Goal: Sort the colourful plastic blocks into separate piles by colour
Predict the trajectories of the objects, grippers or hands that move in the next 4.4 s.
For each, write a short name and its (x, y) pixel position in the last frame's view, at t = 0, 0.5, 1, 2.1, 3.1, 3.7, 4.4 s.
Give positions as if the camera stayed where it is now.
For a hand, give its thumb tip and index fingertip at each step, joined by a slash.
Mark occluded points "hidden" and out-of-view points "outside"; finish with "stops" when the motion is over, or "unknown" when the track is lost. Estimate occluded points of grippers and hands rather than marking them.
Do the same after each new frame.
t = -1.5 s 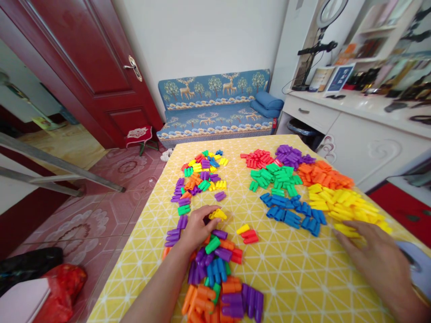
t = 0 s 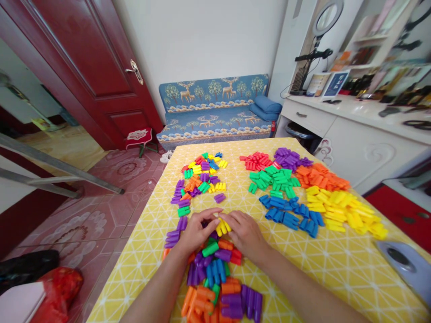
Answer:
yellow ridged block: (223, 227) (345, 205) (346, 204) hidden hidden hidden hidden
red double-tube block: (245, 235) (245, 235) (245, 235) (231, 220) (253, 158) hidden hidden
yellow single-tube block: (237, 227) (237, 227) (237, 227) (222, 222) (223, 224) (223, 224) hidden
left hand: (220, 221)/(222, 211) (222, 222)/(224, 216) (221, 221)/(223, 217) (224, 226)/(225, 213) (222, 225)/(226, 220) (207, 207)/(211, 203) (229, 193)/(235, 189)
right hand: (234, 228)/(220, 215) (339, 205)/(343, 196) (338, 199)/(343, 195) (231, 220)/(228, 220) (259, 160)/(254, 158) (237, 311)/(218, 269) (226, 219)/(219, 216)

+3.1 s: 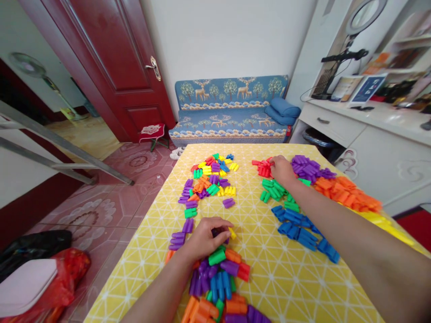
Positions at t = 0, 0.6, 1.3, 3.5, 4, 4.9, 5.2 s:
green ridged block: hidden hidden hidden (219, 163) (228, 195) (234, 199) (234, 199)
left hand: (230, 234)/(235, 229) (216, 213)/(220, 209) (242, 203)/(248, 198) (222, 169)/(222, 161) (231, 203)/(233, 194) (215, 187)/(214, 180) (220, 209)/(225, 199)
right hand: (273, 167)/(268, 164) outside/(224, 286) (235, 229)/(227, 224) (252, 220)/(245, 218) (249, 220)/(245, 215) (248, 220)/(245, 211) (247, 220)/(244, 212)

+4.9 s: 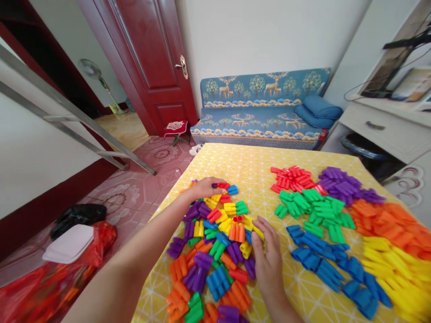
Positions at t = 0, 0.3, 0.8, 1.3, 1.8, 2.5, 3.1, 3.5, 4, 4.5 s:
orange ridged block: hidden hidden (204, 192) (215, 217) (224, 229) (230, 242) outside outside hidden hidden
orange ridged block: (237, 232) (237, 232) (237, 232) (234, 237) (231, 230) (235, 244) outside outside hidden hidden
left hand: (225, 191)/(226, 184) (225, 218)/(233, 208) (201, 202)/(203, 195) (218, 226)/(218, 205) (223, 235)/(227, 219) (230, 250)/(230, 240) (228, 242)/(231, 239) (228, 242)/(231, 239) (227, 242)/(231, 239) (197, 214)/(200, 211)
right hand: (256, 235)/(254, 224) (254, 235)/(253, 224) (251, 236)/(253, 223) (235, 248)/(238, 230) (236, 253)/(239, 231) (233, 251)/(236, 233) (423, 222)/outside (402, 221)/(426, 234) (414, 220)/(424, 215) (251, 257)/(243, 241)

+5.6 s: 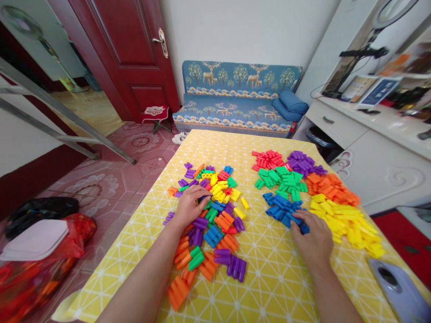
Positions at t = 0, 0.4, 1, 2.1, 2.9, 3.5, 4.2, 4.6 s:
small yellow block: (240, 214) (240, 214) (244, 213) (347, 226) hidden hidden hidden hidden
right hand: (293, 220)/(294, 216) (275, 223)/(271, 218) (247, 215)/(244, 210) (337, 218)/(340, 214) (225, 205)/(225, 191) (227, 194)/(222, 189) (219, 201)/(220, 189) (215, 207)/(215, 193)

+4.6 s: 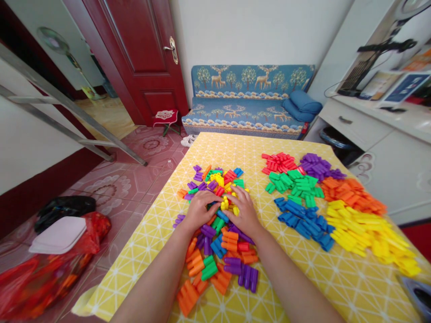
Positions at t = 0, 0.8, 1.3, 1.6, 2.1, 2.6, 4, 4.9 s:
yellow plastic blocks: (226, 205) (273, 195) (364, 214) (360, 217) hidden hidden hidden hidden
yellow ridged block: hidden (239, 210) (239, 210) (239, 210) (239, 210) (238, 207) (381, 213) hidden
right hand: (224, 210)/(224, 196) (275, 200)/(279, 191) (362, 215)/(370, 210) (356, 213)/(365, 208) (274, 236)/(268, 226) (242, 212)/(240, 201) (376, 214)/(390, 210) (291, 212)/(289, 205)

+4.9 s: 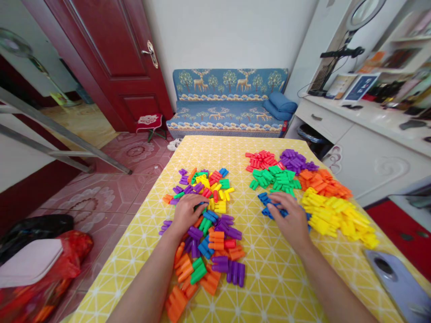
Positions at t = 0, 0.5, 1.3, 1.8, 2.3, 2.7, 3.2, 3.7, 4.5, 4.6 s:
red ridged block: hidden hidden (209, 189) (209, 189) (212, 184) (230, 196) (233, 191) (248, 159) hidden hidden
left hand: (206, 204)/(209, 202) (207, 194)/(211, 187) (211, 172)/(211, 173) (209, 197)/(212, 185) (214, 190)/(214, 181) (229, 200)/(230, 192) (223, 202)/(226, 190) (222, 201)/(225, 189) stops
right hand: (271, 204)/(269, 198) (232, 202)/(229, 194) (232, 202)/(230, 195) (232, 202)/(229, 196) (231, 200)/(229, 193) (228, 201)/(229, 193) (232, 195)/(235, 188) (249, 160)/(247, 156) (233, 190)/(223, 178) (233, 192)/(221, 181)

